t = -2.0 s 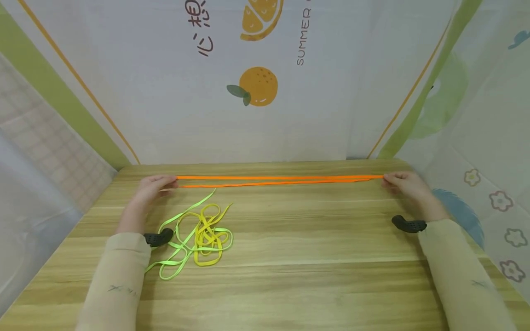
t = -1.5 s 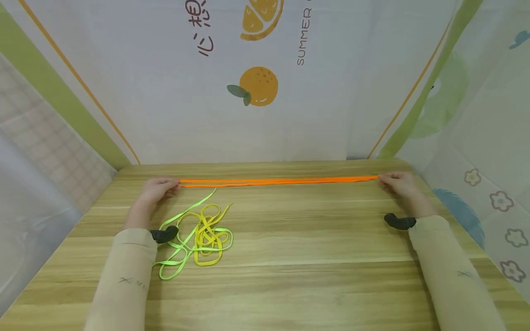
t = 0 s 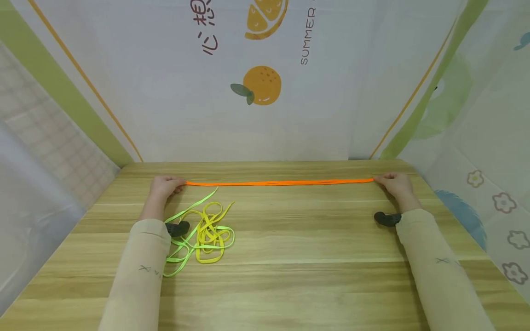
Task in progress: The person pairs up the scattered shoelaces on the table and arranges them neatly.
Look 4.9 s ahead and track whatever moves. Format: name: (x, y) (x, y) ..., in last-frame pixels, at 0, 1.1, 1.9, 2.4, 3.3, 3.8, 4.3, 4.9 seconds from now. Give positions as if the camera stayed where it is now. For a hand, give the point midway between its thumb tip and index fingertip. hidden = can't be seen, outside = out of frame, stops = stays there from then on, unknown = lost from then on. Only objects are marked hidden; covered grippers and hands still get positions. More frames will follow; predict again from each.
left hand: (180, 182) (177, 181) (170, 196) (164, 201) (153, 206) (150, 216) (152, 225) (158, 229)
right hand: (374, 180) (374, 178) (371, 177) (363, 175) (329, 179) (294, 193) (261, 216) (222, 246)

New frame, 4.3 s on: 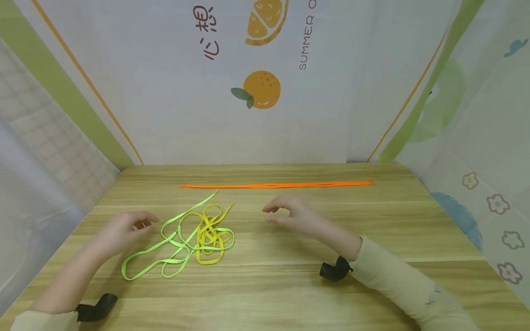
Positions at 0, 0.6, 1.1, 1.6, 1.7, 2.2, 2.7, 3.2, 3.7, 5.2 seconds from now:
neon green shoelace: (169, 240) (169, 240) (169, 240) (169, 240) (169, 240) (168, 240) (168, 242) (166, 241) (166, 233) (198, 211)
left hand: (153, 226) (158, 230) (161, 233) (161, 231) (161, 232) (160, 234) (157, 237) (154, 235) (153, 227) (164, 208)
right hand: (261, 216) (222, 246) (193, 255) (174, 262) (172, 263) (170, 266) (176, 274) (177, 271) (177, 257) (224, 218)

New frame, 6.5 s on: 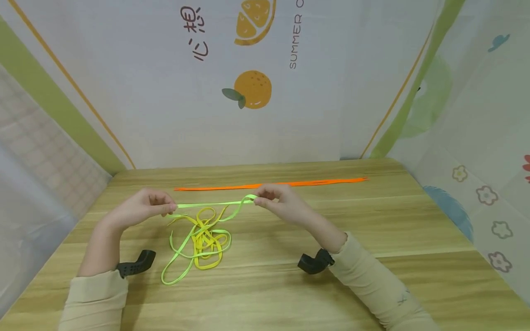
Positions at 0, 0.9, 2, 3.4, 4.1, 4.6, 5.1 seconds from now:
neon green shoelace: (218, 204) (232, 195) (252, 180) (274, 174) (257, 213) stops
left hand: (170, 210) (171, 211) (170, 210) (162, 202) stops
right hand: (250, 203) (266, 181) (311, 156) (372, 149) (381, 163) (349, 179) (325, 191)

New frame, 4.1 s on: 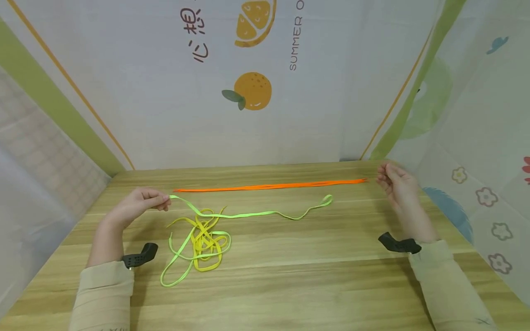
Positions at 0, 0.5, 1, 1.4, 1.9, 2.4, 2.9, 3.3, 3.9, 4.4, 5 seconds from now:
neon green shoelace: (257, 214) (257, 214) (256, 214) (256, 214) (257, 214) (255, 214) (256, 203) (261, 198) (267, 199) (269, 202) (271, 200)
right hand: (381, 164) (349, 180) (325, 193) (315, 202) (314, 208) (320, 205) (332, 196) (346, 194) (367, 196) (369, 196) (369, 190)

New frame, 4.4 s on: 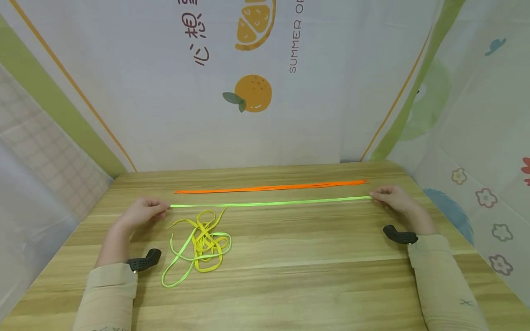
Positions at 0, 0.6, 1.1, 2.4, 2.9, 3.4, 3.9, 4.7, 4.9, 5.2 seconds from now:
left hand: (164, 208) (164, 212) (167, 211) (169, 208) (169, 205) (168, 204) (164, 207) (166, 212) (168, 216) (168, 221)
right hand: (369, 197) (369, 191) (367, 190) (367, 191) (368, 190) (369, 189) (370, 185) (354, 174) (345, 174) (330, 178)

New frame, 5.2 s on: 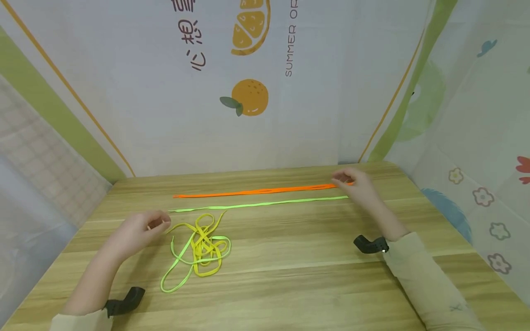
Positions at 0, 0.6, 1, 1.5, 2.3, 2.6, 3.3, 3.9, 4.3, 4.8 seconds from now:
left hand: (166, 225) (167, 241) (173, 249) (177, 257) (181, 264) (182, 266) (179, 266) stops
right hand: (328, 179) (295, 202) (274, 216) (251, 234) (226, 253) (226, 256) (227, 258) (232, 259) stops

